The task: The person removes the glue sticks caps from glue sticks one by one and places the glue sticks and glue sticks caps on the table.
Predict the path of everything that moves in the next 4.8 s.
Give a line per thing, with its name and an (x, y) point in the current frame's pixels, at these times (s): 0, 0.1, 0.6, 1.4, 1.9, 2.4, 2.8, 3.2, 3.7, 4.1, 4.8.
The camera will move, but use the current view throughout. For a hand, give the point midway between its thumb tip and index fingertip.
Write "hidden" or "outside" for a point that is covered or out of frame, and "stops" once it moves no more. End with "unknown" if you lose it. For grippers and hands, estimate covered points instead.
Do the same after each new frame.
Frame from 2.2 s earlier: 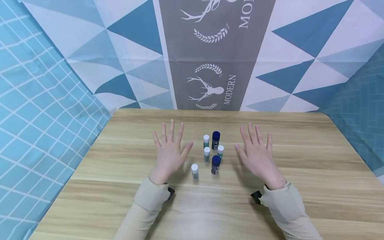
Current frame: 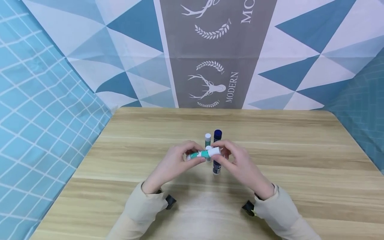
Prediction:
green and white glue stick: (199, 155) (199, 153) (201, 151) (203, 149) (205, 148) (205, 148) (205, 148) (203, 145) (199, 141) (197, 139) (188, 133)
white glue stick cap: (214, 151) (215, 150) (217, 150) (220, 147) (221, 147) (222, 148) (222, 147) (225, 145) (230, 141) (237, 135) (244, 132)
left hand: (202, 158) (202, 156) (204, 154) (208, 150) (210, 150) (209, 150) (208, 149) (205, 146) (201, 143) (197, 139) (186, 134)
right hand: (209, 154) (210, 152) (213, 150) (216, 148) (217, 148) (218, 148) (219, 147) (221, 146) (226, 142) (233, 134) (240, 131)

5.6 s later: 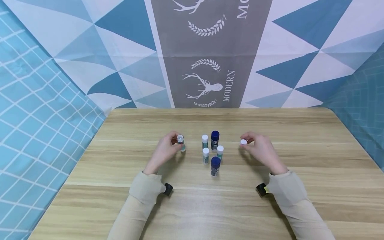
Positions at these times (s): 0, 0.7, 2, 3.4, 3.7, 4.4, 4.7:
dark blue glue stick: (215, 170) (215, 170) (215, 170) (215, 168) (215, 168) (211, 167) (209, 165)
left hand: (179, 142) (181, 145) (181, 139) (213, 170) stops
right hand: (239, 142) (238, 149) (238, 142) (210, 164) (209, 165) (211, 164) (214, 162)

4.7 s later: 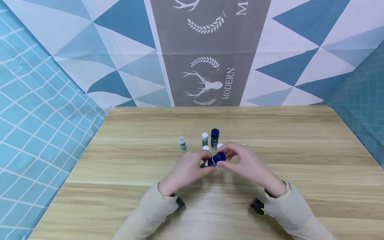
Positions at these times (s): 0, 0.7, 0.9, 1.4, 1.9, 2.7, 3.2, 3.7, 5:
dark blue glue stick: (208, 163) (205, 155) (206, 155) (206, 154) (206, 153) (198, 145) (183, 136) (175, 133) (170, 143)
dark blue glue stick cap: (220, 157) (221, 153) (222, 153) (222, 155) (224, 154) (233, 147) (243, 139) (247, 138) (254, 141)
left hand: (212, 167) (209, 157) (209, 158) (210, 157) (208, 156) (198, 147) (184, 136) (174, 134) (166, 141)
right hand: (213, 160) (216, 154) (215, 155) (215, 156) (216, 156) (227, 148) (238, 140) (243, 138) (249, 142)

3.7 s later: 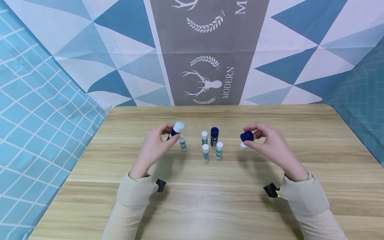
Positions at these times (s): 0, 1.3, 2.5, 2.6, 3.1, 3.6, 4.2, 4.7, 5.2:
dark blue glue stick: (175, 132) (170, 142) stops
dark blue glue stick cap: (247, 137) (253, 140) (251, 144) stops
left hand: (174, 133) (165, 140) (165, 143) (165, 143) (165, 143) (165, 138) (184, 136) (201, 151) (205, 155)
right hand: (242, 137) (248, 140) (247, 146) (247, 147) (246, 147) (246, 145) (237, 139) (211, 148) (203, 149)

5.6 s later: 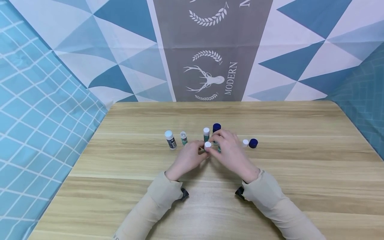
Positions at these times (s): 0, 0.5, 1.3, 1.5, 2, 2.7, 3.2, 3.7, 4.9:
green and white glue stick: (206, 151) (202, 149) (203, 144) (203, 145) (203, 144) (202, 144) (197, 138) (182, 131) (156, 128)
white glue stick cap: (208, 145) (211, 145) (216, 144) (216, 145) (217, 145) (219, 143) (227, 135) (237, 130) (264, 125)
left hand: (206, 153) (204, 151) (204, 147) (204, 147) (205, 148) (203, 145) (197, 139) (181, 132) (152, 128)
right hand: (205, 147) (210, 147) (211, 147) (212, 147) (213, 146) (215, 145) (225, 136) (234, 131) (259, 124)

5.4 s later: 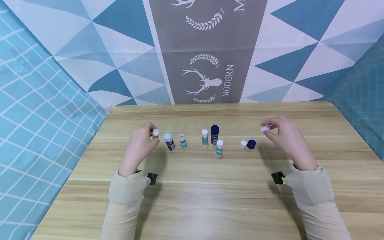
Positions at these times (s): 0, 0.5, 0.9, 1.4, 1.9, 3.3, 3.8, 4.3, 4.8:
green and white glue stick: (155, 135) (156, 139) (159, 143) stops
white glue stick cap: (265, 129) (265, 132) (263, 137) (261, 141) (260, 143) hidden hidden (260, 144) (260, 144)
left hand: (151, 136) (151, 141) (152, 144) (154, 145) (155, 145) (162, 135) (183, 142) (213, 149) (215, 152)
right hand: (262, 129) (262, 131) (259, 137) (257, 141) (256, 143) (253, 137) (236, 139) (218, 142) (216, 145)

